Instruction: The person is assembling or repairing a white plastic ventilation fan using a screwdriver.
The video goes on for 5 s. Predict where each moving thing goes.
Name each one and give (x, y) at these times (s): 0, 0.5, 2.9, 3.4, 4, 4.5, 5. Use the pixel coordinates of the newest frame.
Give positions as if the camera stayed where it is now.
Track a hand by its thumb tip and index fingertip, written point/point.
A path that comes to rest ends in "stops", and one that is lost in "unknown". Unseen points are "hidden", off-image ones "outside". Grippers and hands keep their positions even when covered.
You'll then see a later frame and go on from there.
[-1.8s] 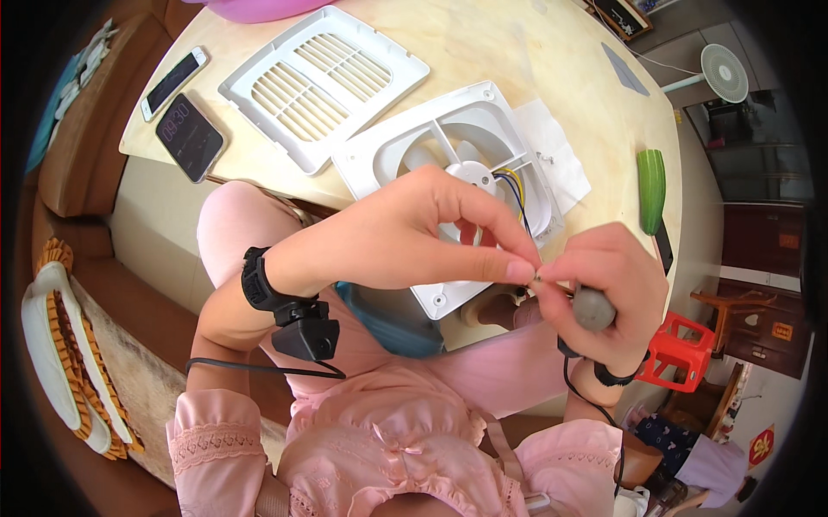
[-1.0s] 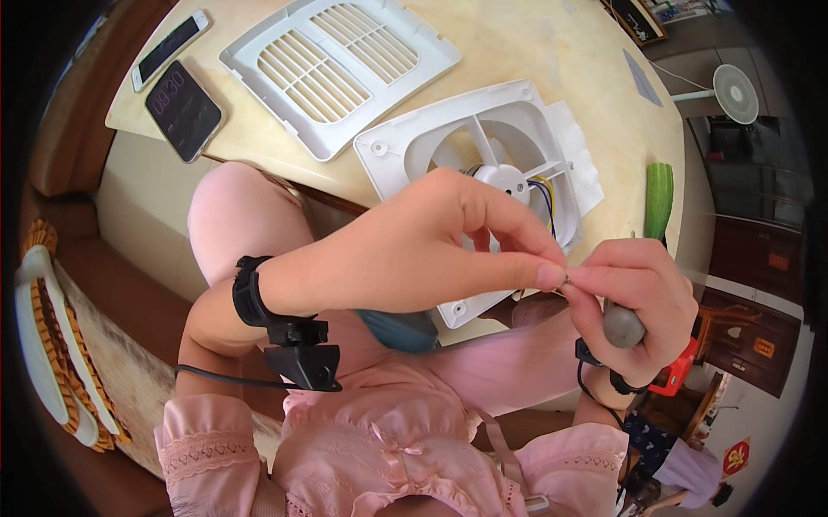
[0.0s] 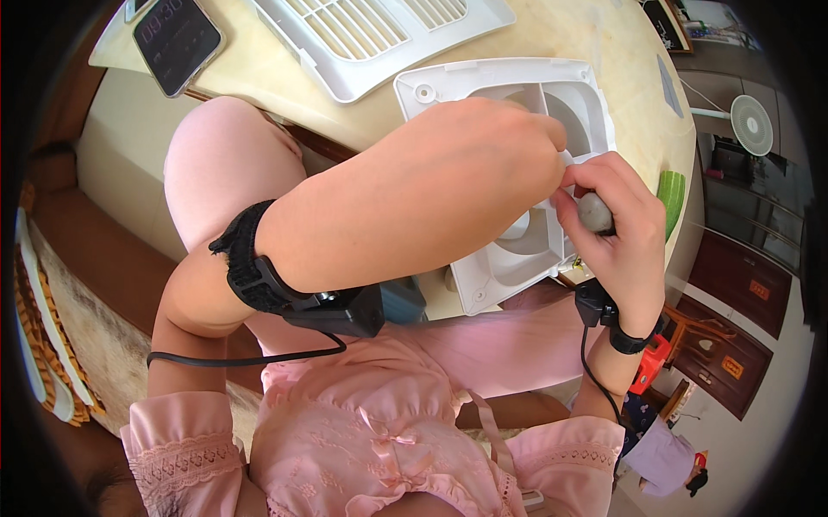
white ventilation fan housing with motor: (533, 207) (533, 208) (525, 176) (526, 171) (514, 165) stops
gray-handled screwdriver: (594, 215) (599, 208) hidden hidden (708, 294) (591, 153) (579, 146)

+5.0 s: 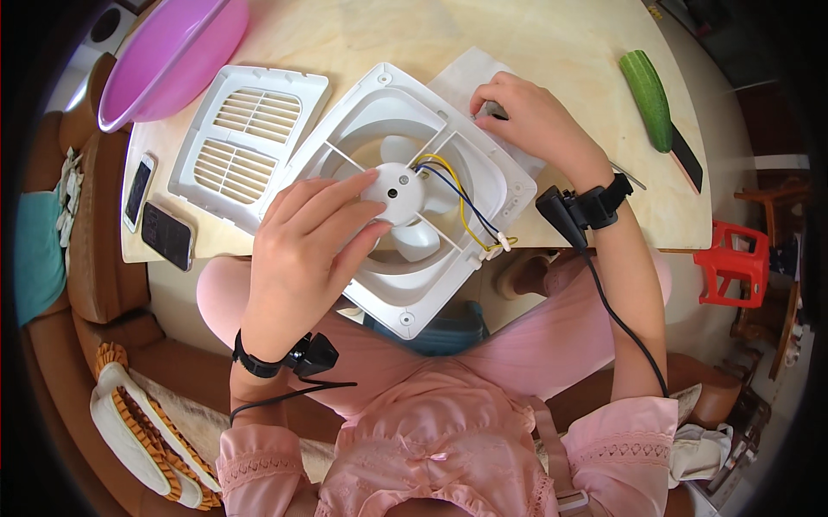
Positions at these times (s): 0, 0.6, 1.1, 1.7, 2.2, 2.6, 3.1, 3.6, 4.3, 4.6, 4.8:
white ventilation fan housing with motor: (396, 198) (397, 198) (393, 198) (391, 196) (390, 191) (397, 185) (401, 182) (414, 176) (406, 191) (398, 191) (394, 192)
gray-handled screwdriver: (495, 112) (496, 111) (533, 110) (563, 133) (586, 222) (568, 237) (549, 247) (579, 199) (608, 143) stops
left hand: (376, 229)/(370, 209) (372, 214)/(372, 202) (358, 215)/(365, 198) (361, 211)/(357, 195) (394, 230)/(384, 164) (399, 215)/(403, 148) (404, 213)/(409, 154) (413, 209)/(413, 146) (411, 222)/(406, 157) (406, 220)/(396, 160) (409, 224)/(399, 164)
right hand: (482, 122)/(482, 115) (480, 118)/(483, 113) (506, 119)/(510, 113) (539, 144)/(537, 133) (494, 173)/(480, 159) (501, 173)/(482, 181) (486, 173)/(475, 181) (557, 53)/(573, 68) (531, 215)/(493, 186) (472, 206)/(466, 176) (461, 209)/(454, 175)

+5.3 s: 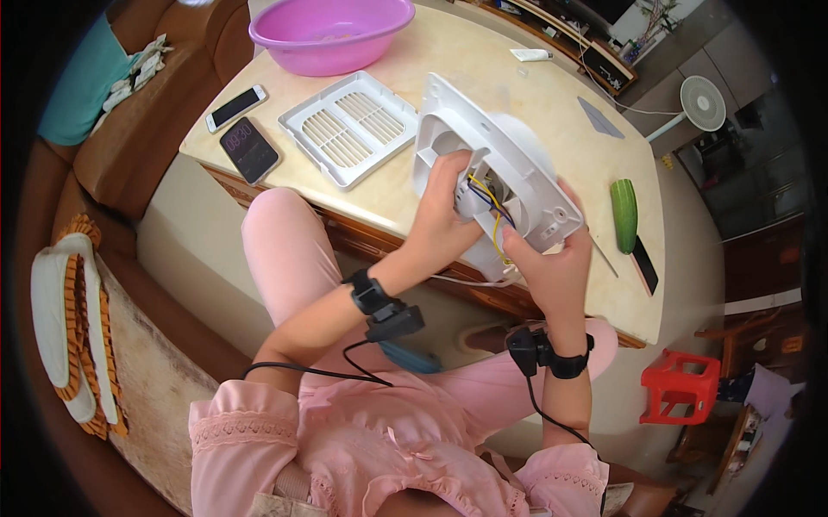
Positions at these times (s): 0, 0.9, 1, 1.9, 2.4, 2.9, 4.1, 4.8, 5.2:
white ventilation fan housing with motor: (492, 178) (568, 118) (542, 136) (570, 155) (619, 204) (614, 226) (434, 193) (459, 189) (460, 184)
left hand: (492, 216)/(483, 163) (525, 138)/(530, 95) (482, 144)/(507, 102) (504, 133)/(525, 117) (495, 149)/(513, 151) (515, 146)/(522, 159) (378, 170)/(386, 189) (414, 167)/(413, 183) (420, 173)/(397, 135)
right hand: (500, 227)/(525, 194) (579, 184)/(605, 135) (560, 211)/(572, 180) (607, 167)/(628, 146) (651, 234)/(672, 229) (653, 261)/(667, 250) (512, 201)/(511, 193) (526, 223)/(530, 221) (536, 194)/(540, 186)

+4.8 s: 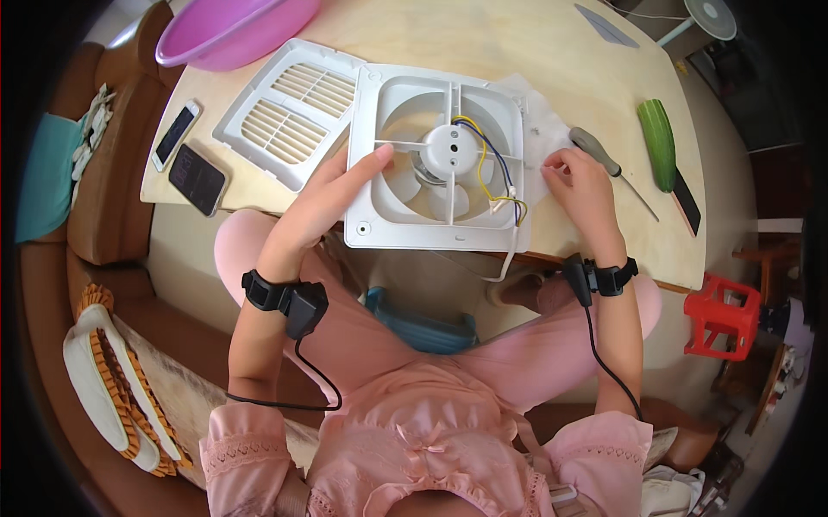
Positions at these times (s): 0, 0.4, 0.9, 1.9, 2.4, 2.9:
left hand: (379, 142)/(390, 153) (385, 152)/(347, 107) (447, 180)/(441, 120) (427, 169)/(436, 119) (434, 170)/(444, 118) (455, 167)/(449, 120)
right hand: (544, 170)/(548, 167) (550, 141)/(554, 129) (528, 131)/(528, 127) (574, 116)/(554, 112) (568, 102)/(548, 99) (550, 114)/(533, 108)

